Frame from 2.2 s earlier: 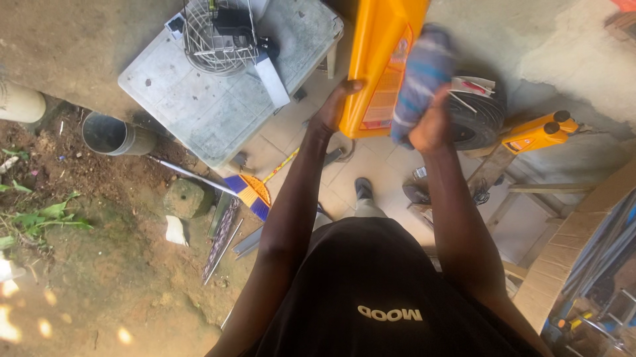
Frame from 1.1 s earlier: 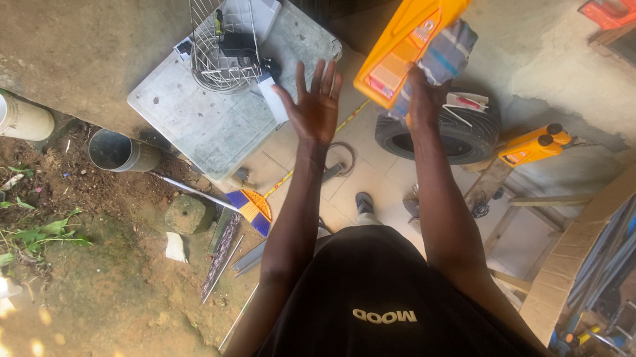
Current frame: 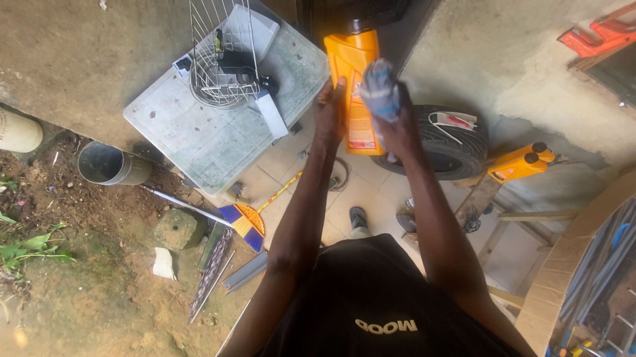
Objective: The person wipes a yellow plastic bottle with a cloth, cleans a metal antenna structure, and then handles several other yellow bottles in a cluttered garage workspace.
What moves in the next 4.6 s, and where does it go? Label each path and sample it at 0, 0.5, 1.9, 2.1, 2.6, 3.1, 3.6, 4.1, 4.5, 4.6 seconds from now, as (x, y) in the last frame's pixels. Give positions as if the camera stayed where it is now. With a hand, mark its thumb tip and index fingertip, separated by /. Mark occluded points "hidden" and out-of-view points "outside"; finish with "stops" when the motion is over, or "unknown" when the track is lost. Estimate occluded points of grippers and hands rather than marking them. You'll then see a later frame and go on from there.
yellow plastic bottle with black cap: (356, 89) (334, 56) (357, 104) (361, 104) (361, 104) (310, 75) (257, 98) (248, 131) (241, 181) (237, 185)
blue-grey striped cloth: (381, 93) (398, 126) (383, 74) (424, 81) (395, 63) (336, 123) (317, 134) (304, 193) (260, 154) (257, 157)
left hand: (341, 80)/(348, 70) (317, 51)/(319, 37) (351, 94)/(346, 82) (353, 97)/(349, 83) (354, 98)/(348, 86) (295, 79)/(286, 68) (246, 108)/(235, 100) (232, 139)/(227, 129) (224, 187)/(220, 177) (220, 193)/(215, 184)
right hand: (369, 106)/(382, 82) (385, 128)/(397, 108) (388, 95)/(384, 57) (403, 74)/(416, 25) (381, 54)/(394, 40) (327, 118)/(332, 106) (323, 119)/(305, 114) (296, 147)/(298, 141) (253, 156)/(247, 156) (253, 157)/(241, 161)

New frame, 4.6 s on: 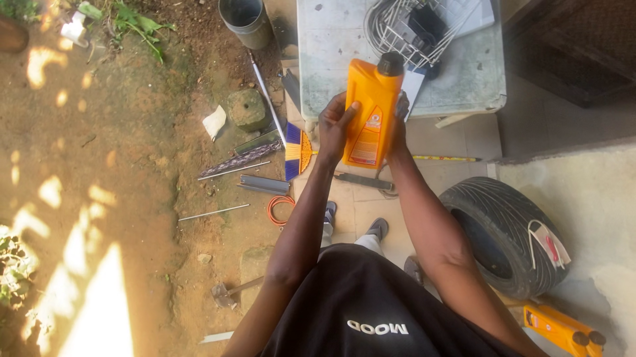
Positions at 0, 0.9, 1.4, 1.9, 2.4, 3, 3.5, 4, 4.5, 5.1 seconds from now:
yellow plastic bottle with black cap: (372, 111) (307, 100) (320, 101) (376, 110) (510, 189) (615, 320) outside outside outside outside
blue-grey striped cloth: (402, 104) (345, 84) (336, 85) stops
left hand: (354, 105)/(356, 93) (302, 104)/(299, 102) (311, 100)/(313, 95) (362, 104)/(365, 98) (496, 167)/(502, 162) (598, 288)/(607, 284) (603, 346)/(610, 341) outside/(575, 356) outside (542, 355)/(573, 353)
right hand: (393, 100)/(377, 93) (356, 74)/(352, 81) (384, 88)/(358, 84) (434, 113)/(422, 100) (561, 232)/(557, 207) outside outside outside outside outside

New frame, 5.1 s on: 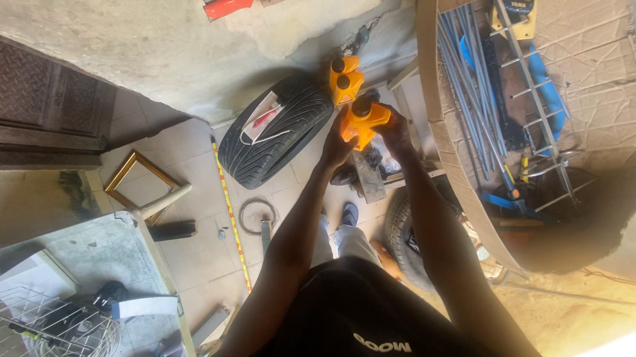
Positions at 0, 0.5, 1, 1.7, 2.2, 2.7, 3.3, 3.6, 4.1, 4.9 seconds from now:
yellow plastic bottle with black cap: (363, 120) (360, 100) (359, 93) (355, 90) (352, 88) (352, 87) (360, 90) stops
left hand: (357, 136)/(347, 108) (356, 114)/(347, 94) (355, 107)/(343, 87) (349, 102)/(339, 87) (348, 102)/(335, 88) (347, 100)/(336, 87) (335, 114)/(338, 111) (315, 135)/(338, 124) (295, 169)/(311, 158) (273, 207)/(272, 202)
right hand: (369, 123)/(373, 106) (366, 105)/(370, 93) (364, 98)/(368, 87) (357, 98)/(363, 85) (356, 99)/(363, 82) (356, 98)/(362, 84) (362, 111)/(364, 107) (352, 136)/(348, 134) (331, 149)/(324, 154) (285, 186)/(284, 185)

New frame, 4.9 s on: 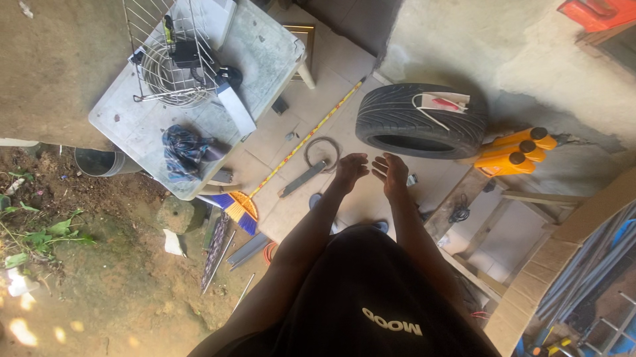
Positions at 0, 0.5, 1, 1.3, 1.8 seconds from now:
left hand: (362, 157)/(364, 154) (361, 129)/(368, 129) (408, 94)/(417, 97) (414, 91)/(422, 95) (406, 92)/(412, 97)
right hand: (386, 154)/(383, 153) (391, 140)/(389, 137) (442, 108)/(440, 106) (444, 104)/(442, 102) (414, 117)/(430, 90)

